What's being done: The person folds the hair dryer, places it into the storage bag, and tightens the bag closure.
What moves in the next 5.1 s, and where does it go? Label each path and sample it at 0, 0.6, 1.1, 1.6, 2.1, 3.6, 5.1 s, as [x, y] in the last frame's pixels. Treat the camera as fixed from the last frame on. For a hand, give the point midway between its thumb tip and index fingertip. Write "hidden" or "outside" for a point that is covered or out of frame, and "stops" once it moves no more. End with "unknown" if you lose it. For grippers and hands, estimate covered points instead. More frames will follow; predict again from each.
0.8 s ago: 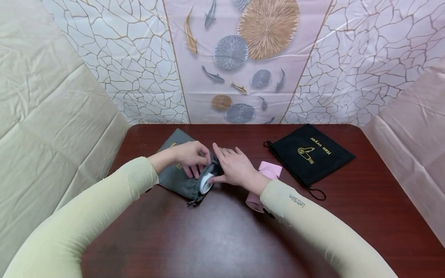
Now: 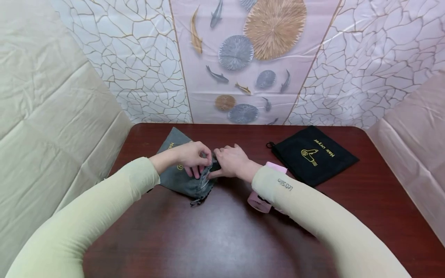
gray drawstring bag: [181, 172] [184, 162] [184, 164] [183, 164] [183, 163] [211, 155] [208, 159]
left hand: [213, 165] [209, 172] [204, 195] [205, 197] [203, 197] [187, 162] [174, 175]
right hand: [218, 165] [226, 158] [226, 156] [225, 156] [228, 160] [245, 168] [247, 177]

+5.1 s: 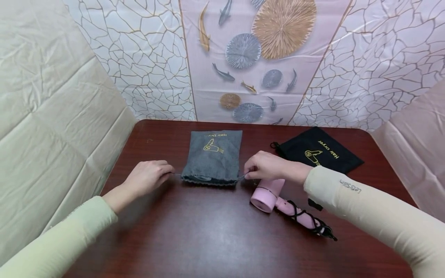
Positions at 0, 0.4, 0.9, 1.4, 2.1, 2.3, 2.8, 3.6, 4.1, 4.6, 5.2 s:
gray drawstring bag: [213, 158] [215, 153] [214, 151] stops
left hand: [178, 173] [171, 160] [161, 154] [149, 152] [161, 143] [168, 141] [183, 142] [195, 146] [201, 152] [203, 158] [207, 169]
right hand: [251, 177] [261, 168] [276, 162] [289, 157] [274, 144] [265, 142] [250, 141] [266, 146] [281, 157] [290, 172] [292, 205]

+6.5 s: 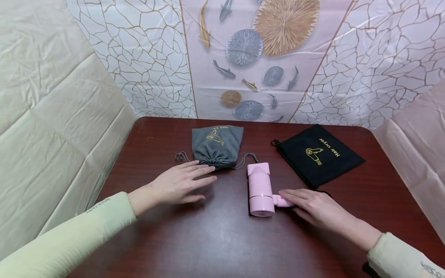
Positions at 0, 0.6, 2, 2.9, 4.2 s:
pink folding hair dryer: [267, 195] [248, 202] [248, 200] [249, 199] [258, 189]
left hand: [215, 187] [216, 194] [244, 202] [246, 203] [257, 194]
right hand: [288, 199] [269, 201] [285, 187] [288, 184] [287, 152]

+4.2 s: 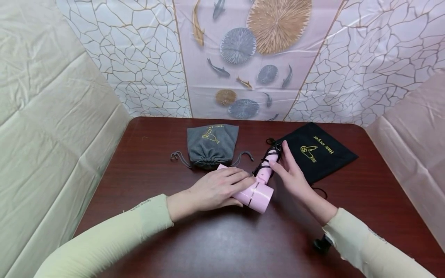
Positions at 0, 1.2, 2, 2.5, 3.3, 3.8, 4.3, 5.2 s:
pink folding hair dryer: [253, 187] [253, 187] [259, 188] [256, 186] [253, 188] [252, 188] [248, 195] [245, 197]
left hand: [253, 193] [252, 196] [260, 198] [258, 199] [257, 201] [255, 200] [253, 205] [253, 205]
right hand: [281, 150] [266, 148] [260, 150] [258, 145] [247, 151] [249, 150] [273, 149] [293, 155]

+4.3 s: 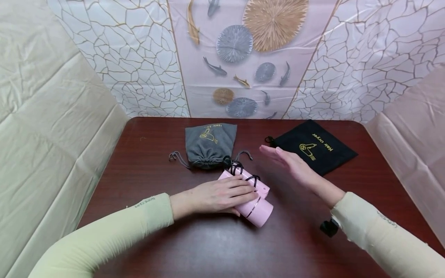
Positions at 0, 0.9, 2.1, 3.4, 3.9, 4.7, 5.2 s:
pink folding hair dryer: [247, 195] [243, 197] [241, 197] [241, 196] [247, 194] [261, 175] [265, 173]
black drawstring bag: [312, 149] [312, 149] [312, 149] [313, 150] [314, 150] [301, 154] [296, 156]
left hand: [252, 205] [252, 205] [250, 207] [245, 206] [250, 202] [267, 182] [272, 180]
right hand: [272, 148] [292, 153] [290, 159] [295, 155] [302, 148] [292, 148] [289, 152]

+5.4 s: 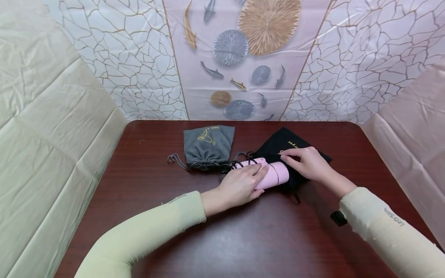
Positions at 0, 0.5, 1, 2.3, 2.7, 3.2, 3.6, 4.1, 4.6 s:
left hand: [269, 178] [270, 174] [275, 178] [270, 181] [257, 183] [264, 180] [268, 178] [277, 175] [277, 170]
right hand: [284, 155] [283, 158] [280, 153] [273, 155] [274, 155] [275, 155] [278, 152] [276, 149] [275, 148]

